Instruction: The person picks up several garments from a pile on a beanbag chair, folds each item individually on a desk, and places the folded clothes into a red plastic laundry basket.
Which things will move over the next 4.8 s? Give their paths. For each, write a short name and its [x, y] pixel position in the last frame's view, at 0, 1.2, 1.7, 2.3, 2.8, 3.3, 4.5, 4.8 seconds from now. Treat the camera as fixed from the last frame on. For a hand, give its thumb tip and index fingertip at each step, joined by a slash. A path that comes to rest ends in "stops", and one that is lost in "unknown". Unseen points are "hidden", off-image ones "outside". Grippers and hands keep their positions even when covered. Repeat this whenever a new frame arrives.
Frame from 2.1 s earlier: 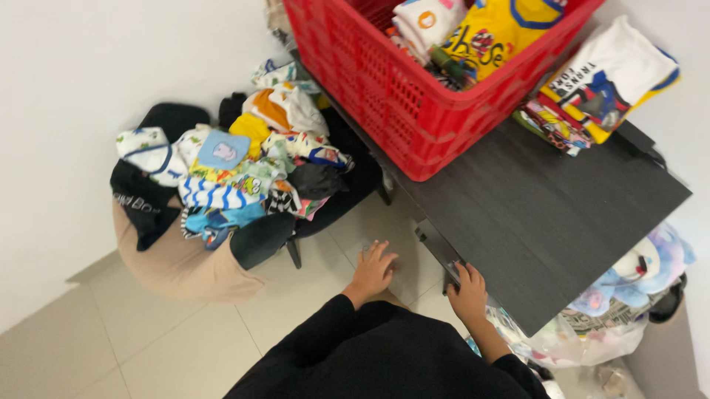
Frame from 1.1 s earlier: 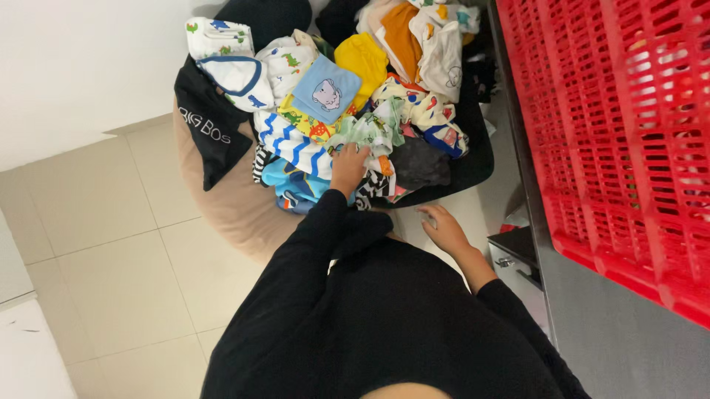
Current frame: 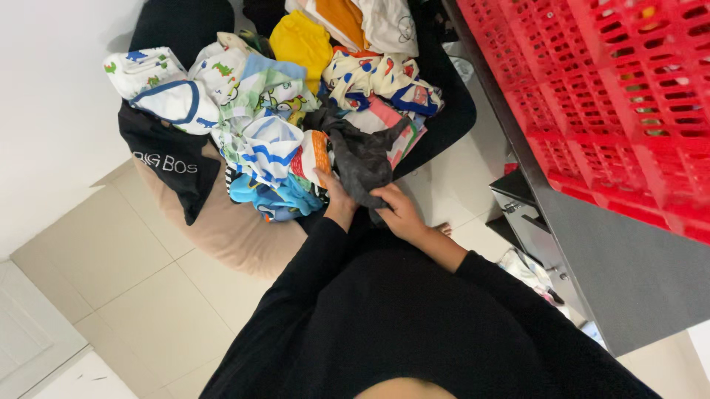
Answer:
dark grey cartoon-print shirt: [362, 161] outside [685, 304] outside outside outside outside [637, 297]
left hand: [317, 167]/[355, 156] outside [695, 312]/outside outside outside outside outside [698, 212]/[679, 184]
right hand: [380, 208]/[375, 195] outside [616, 326]/[614, 333] outside outside outside outside outside/[706, 364]

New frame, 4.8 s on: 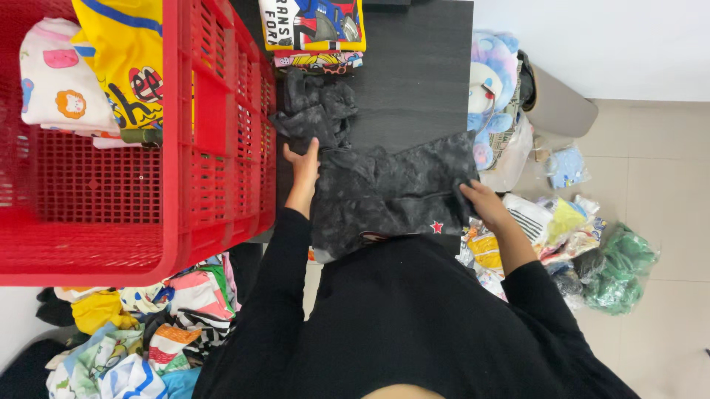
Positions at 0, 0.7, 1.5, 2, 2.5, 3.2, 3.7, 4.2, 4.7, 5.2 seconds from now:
dark grey cartoon-print shirt: [394, 194] [410, 193] [403, 207] [417, 204] [416, 97] [378, 179] [375, 182] [368, 171] [387, 146] [387, 158]
dark grey shorts: [315, 113] [419, 53] [429, 61] stops
left hand: [316, 143]/[297, 139] [412, 66]/[395, 56] [323, 248]/[315, 242] [288, 212]/[284, 209] unknown
right hand: [463, 187]/[457, 185] [435, 199]/[431, 202] [519, 179]/[511, 176] [540, 158]/[536, 153] [600, 66]/[614, 48] [502, 172]/[504, 164] [449, 173]/[458, 153] [428, 159]/[436, 139] [459, 75]/[469, 80] [505, 109]/[508, 112]

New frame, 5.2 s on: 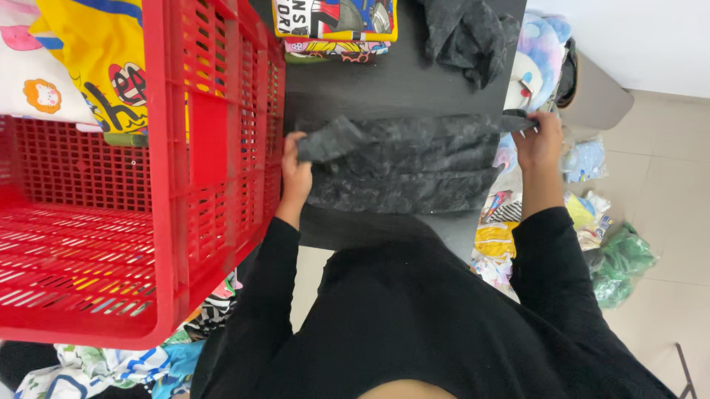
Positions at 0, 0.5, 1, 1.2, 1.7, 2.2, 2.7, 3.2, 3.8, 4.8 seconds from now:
dark grey cartoon-print shirt: [402, 163] [398, 170] [320, 182] stops
dark grey shorts: [468, 39] [468, 39] [468, 39] [468, 39] [391, 117] [429, 137] [437, 118] [361, 219] [419, 204] [437, 165]
left hand: [310, 148]/[309, 141] [326, 170]/[329, 155] [348, 171]/[326, 146] [345, 175]/[324, 151] [336, 150]/[375, 150] [414, 218]/[430, 203] [386, 203]/[419, 204] [347, 276]/[400, 224] [375, 290]/[368, 239] [484, 322]/[472, 272]
right hand: [541, 112]/[544, 116] [482, 142]/[500, 122] [456, 143]/[473, 117] [467, 108]/[485, 84] [390, 244]/[375, 218] [491, 204]/[471, 174] [436, 243]/[428, 213] [433, 324]/[409, 277] [439, 306]/[430, 269] [438, 294]/[456, 215]

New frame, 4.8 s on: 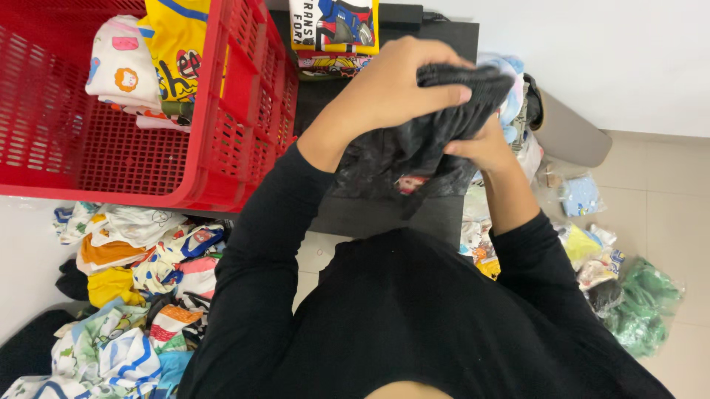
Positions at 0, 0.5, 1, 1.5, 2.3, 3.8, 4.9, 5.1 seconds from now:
dark grey cartoon-print shirt: [364, 172] [364, 172] [398, 156] [420, 160] [410, 150] [401, 141] [356, 163] [352, 157]
dark grey shorts: [438, 127] [418, 94] [418, 152] [429, 158] [394, 146] hidden hidden hidden
left hand: [465, 99]/[455, 78] [338, 52]/[320, 8] [342, 144]/[332, 132] [365, 168]/[356, 156] [437, 190]/[442, 163] [411, 159]/[419, 146] [345, 189]/[330, 173] [351, 182]/[327, 157]
right hand: [439, 148]/[445, 83] [513, 133]/[512, 124] [484, 148]/[480, 156] [496, 152]/[503, 140] [447, 156]/[444, 145] [399, 160]/[406, 132] [337, 171]/[331, 148] [330, 168]/[324, 147]

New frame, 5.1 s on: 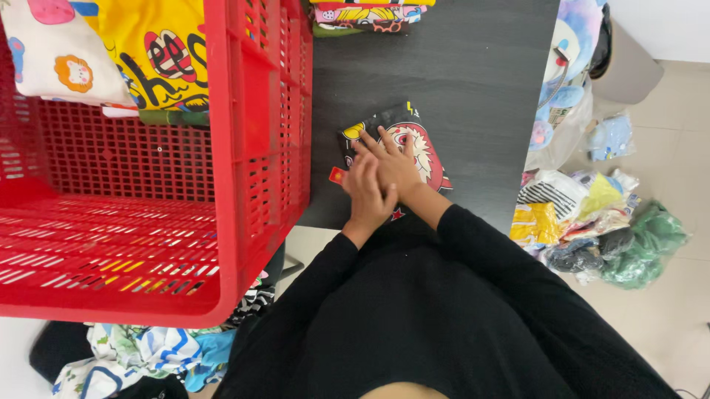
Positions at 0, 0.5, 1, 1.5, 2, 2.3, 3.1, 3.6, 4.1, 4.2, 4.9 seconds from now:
dark grey cartoon-print shirt: [397, 158] [394, 163] [451, 99] outside outside outside outside outside stops
left hand: [392, 184]/[365, 155] [408, 195]/[377, 148] [374, 170]/[357, 138] [369, 179]/[359, 146] [372, 178]/[360, 145] [373, 176]/[362, 143] [371, 170]/[358, 135] [369, 171]/[359, 141] [377, 210]/[373, 192] [376, 207]/[373, 188] [349, 17]/[345, 9]
right hand: [367, 166]/[359, 141] [411, 143]/[418, 133] [470, 114]/[460, 95] outside outside outside outside [356, 151]/[350, 111] [393, 222]/[378, 195] [391, 215]/[377, 188] [394, 38]/outside

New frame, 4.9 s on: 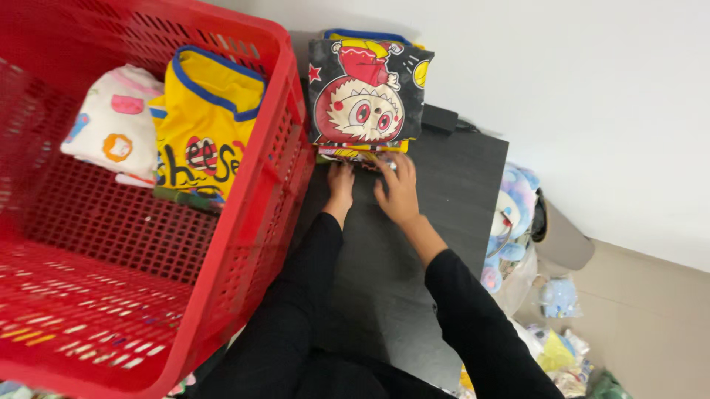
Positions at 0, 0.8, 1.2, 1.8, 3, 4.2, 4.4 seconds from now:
dark grey cartoon-print shirt: [366, 94] [369, 85] [335, 264] outside outside outside outside
stack of folded colorful clothes: [364, 127] [366, 116] [344, 270] outside outside outside outside
left hand: [345, 161]/[342, 154] [350, 149]/[346, 150] [320, 281]/[319, 273] [280, 390]/[296, 361] outside outside outside
right hand: [376, 185]/[374, 160] [383, 128]/[379, 120] [353, 303]/[357, 283] outside/[271, 381] outside outside outside

